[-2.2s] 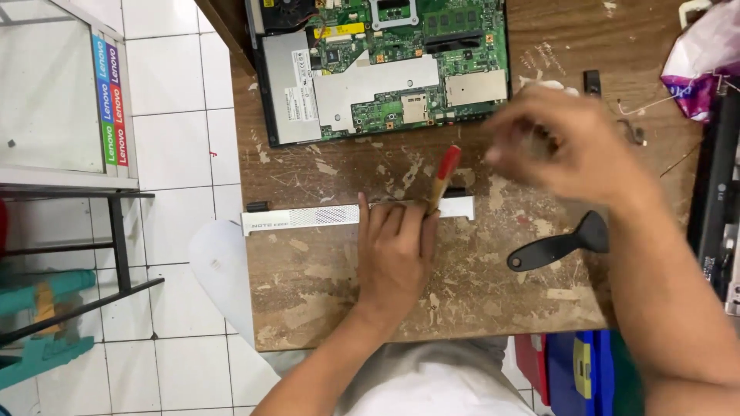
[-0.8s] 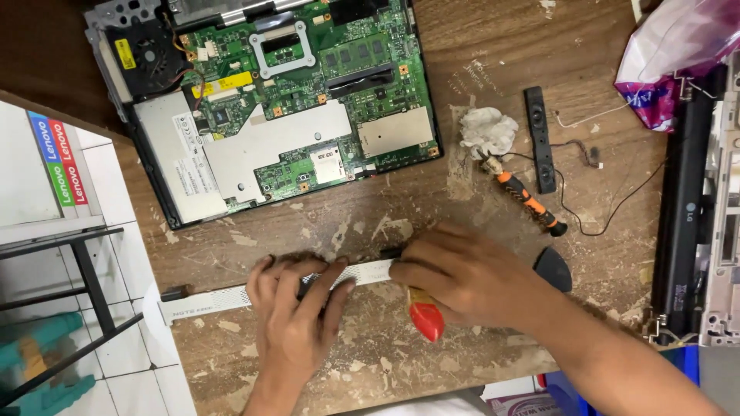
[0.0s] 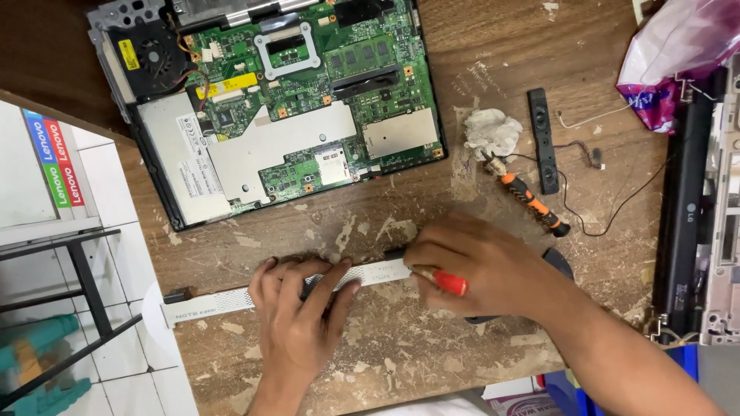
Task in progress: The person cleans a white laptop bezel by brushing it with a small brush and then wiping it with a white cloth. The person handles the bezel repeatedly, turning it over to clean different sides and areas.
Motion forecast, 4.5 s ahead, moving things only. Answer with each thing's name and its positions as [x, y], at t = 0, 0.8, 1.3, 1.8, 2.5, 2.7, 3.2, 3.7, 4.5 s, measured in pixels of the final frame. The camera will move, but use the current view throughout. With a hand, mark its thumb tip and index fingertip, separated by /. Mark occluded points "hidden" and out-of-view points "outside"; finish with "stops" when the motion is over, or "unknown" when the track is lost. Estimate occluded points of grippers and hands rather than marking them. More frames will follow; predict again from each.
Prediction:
white laptop bezel strip: [298, 289] [298, 290] [299, 290] [294, 289] [293, 289] [292, 288] [292, 291] [291, 291] [289, 302]
small wooden brush with red tip: [437, 277] [441, 275] [442, 278] [455, 260] [477, 272] [463, 272] [485, 262] [475, 279] [470, 277]
left hand: [361, 284]/[347, 265] [366, 288]/[346, 265] [368, 290]/[345, 265] [368, 289]/[346, 265] [368, 288]/[347, 266] [367, 287]/[347, 266] [367, 288]/[348, 263] [367, 287]/[348, 264] [361, 291]/[358, 288]
right hand: [411, 275]/[410, 266] [410, 278]/[409, 272] [411, 279]/[409, 272] [414, 271]/[410, 261] [408, 277]/[402, 263] [405, 268]/[400, 258] [414, 255]/[410, 243] [409, 272]/[401, 256] [400, 284]/[390, 270]

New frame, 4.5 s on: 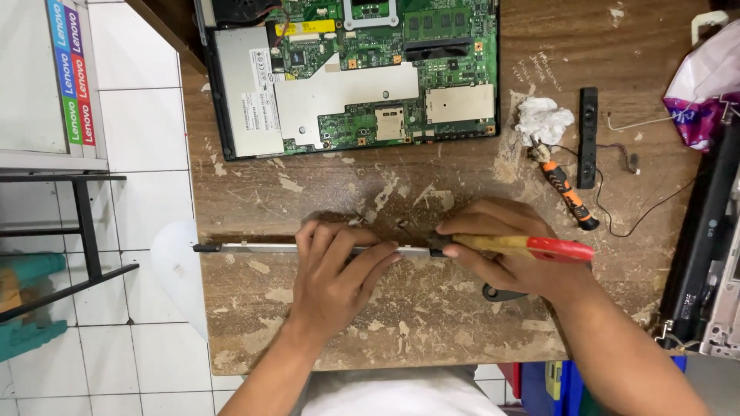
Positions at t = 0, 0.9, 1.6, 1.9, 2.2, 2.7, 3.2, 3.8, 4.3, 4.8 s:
white laptop bezel strip: [328, 248] [336, 235] [335, 236] [332, 236] [332, 236] [333, 235] [324, 240] [324, 244] stops
small wooden brush with red tip: [515, 245] [499, 250] [482, 272] [487, 263] [483, 259] [481, 267] [486, 246] [556, 181] [474, 222] [341, 176]
left hand: [394, 253]/[391, 249] [394, 249]/[390, 233] [399, 249]/[393, 230] [399, 249]/[394, 232] [399, 248]/[394, 231] [399, 249]/[393, 232] [391, 251]/[386, 236] [257, 267]/[190, 233] [265, 270]/[228, 232] [264, 273]/[224, 231]
right hand: [443, 244]/[436, 230] [439, 258]/[427, 250] [437, 271]/[436, 265] [438, 270]/[439, 263] [439, 266]/[447, 265] [434, 267]/[438, 264] [451, 251]/[459, 251] [499, 186]/[506, 197] [433, 197]/[429, 178] [352, 181]/[328, 136]

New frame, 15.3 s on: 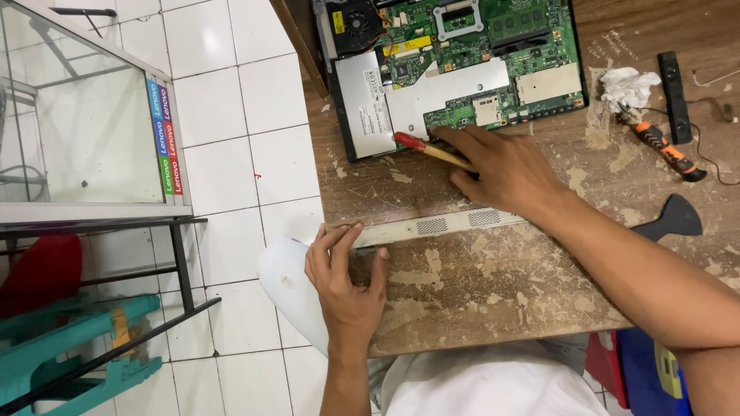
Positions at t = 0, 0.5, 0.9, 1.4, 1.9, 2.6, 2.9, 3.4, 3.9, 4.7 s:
small wooden brush with red tip: [436, 153] [461, 192] [469, 200] [462, 209] [462, 208] [456, 203] [460, 215] [458, 221] [463, 215] [406, 213]
left hand: [379, 247]/[360, 227] [375, 246]/[355, 223] [377, 246]/[357, 224] [376, 246]/[356, 224] [378, 247]/[357, 224] [381, 248]/[358, 221] [381, 247]/[359, 220] [382, 247]/[360, 220] [381, 248]/[353, 218] [380, 250]/[327, 217]
right hand: [456, 162]/[436, 129] [441, 221]/[447, 214] [442, 221]/[443, 215] [437, 232]/[442, 223] [436, 230]/[450, 223] [437, 221]/[443, 218] [432, 241]/[430, 230] [441, 240]/[443, 235] [423, 241]/[418, 231] [384, 227]/[392, 225]

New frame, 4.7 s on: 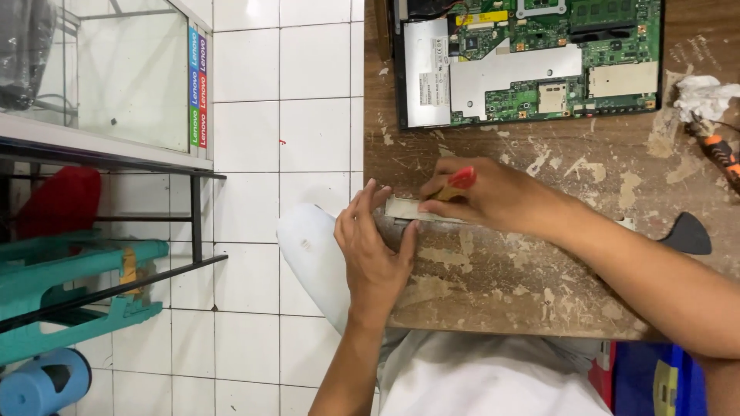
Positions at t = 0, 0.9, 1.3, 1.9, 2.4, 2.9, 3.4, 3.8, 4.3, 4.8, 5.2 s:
small wooden brush with red tip: [451, 191] [683, 212] outside [724, 188] [671, 208] [614, 214] [546, 206] [466, 208] [404, 193] [404, 195] [406, 189]
left hand: [416, 224]/[371, 181] [415, 220]/[401, 196] [418, 222]/[405, 199] [419, 222]/[419, 208] [417, 222]/[418, 209] [415, 221]/[417, 207] [409, 220]/[388, 188] [408, 219]/[380, 185] [404, 223]/[373, 186] [406, 223]/[366, 182] [407, 222]/[369, 181]
right hand: [426, 201]/[432, 201] [637, 236]/[623, 220] [676, 241]/[664, 216] [656, 204]/[654, 201] [617, 218]/[616, 211] [564, 229]/[554, 218] [505, 224]/[504, 219] [433, 222]/[434, 214] [380, 212]/[377, 202] [377, 214]/[375, 205] [385, 209]/[383, 201]

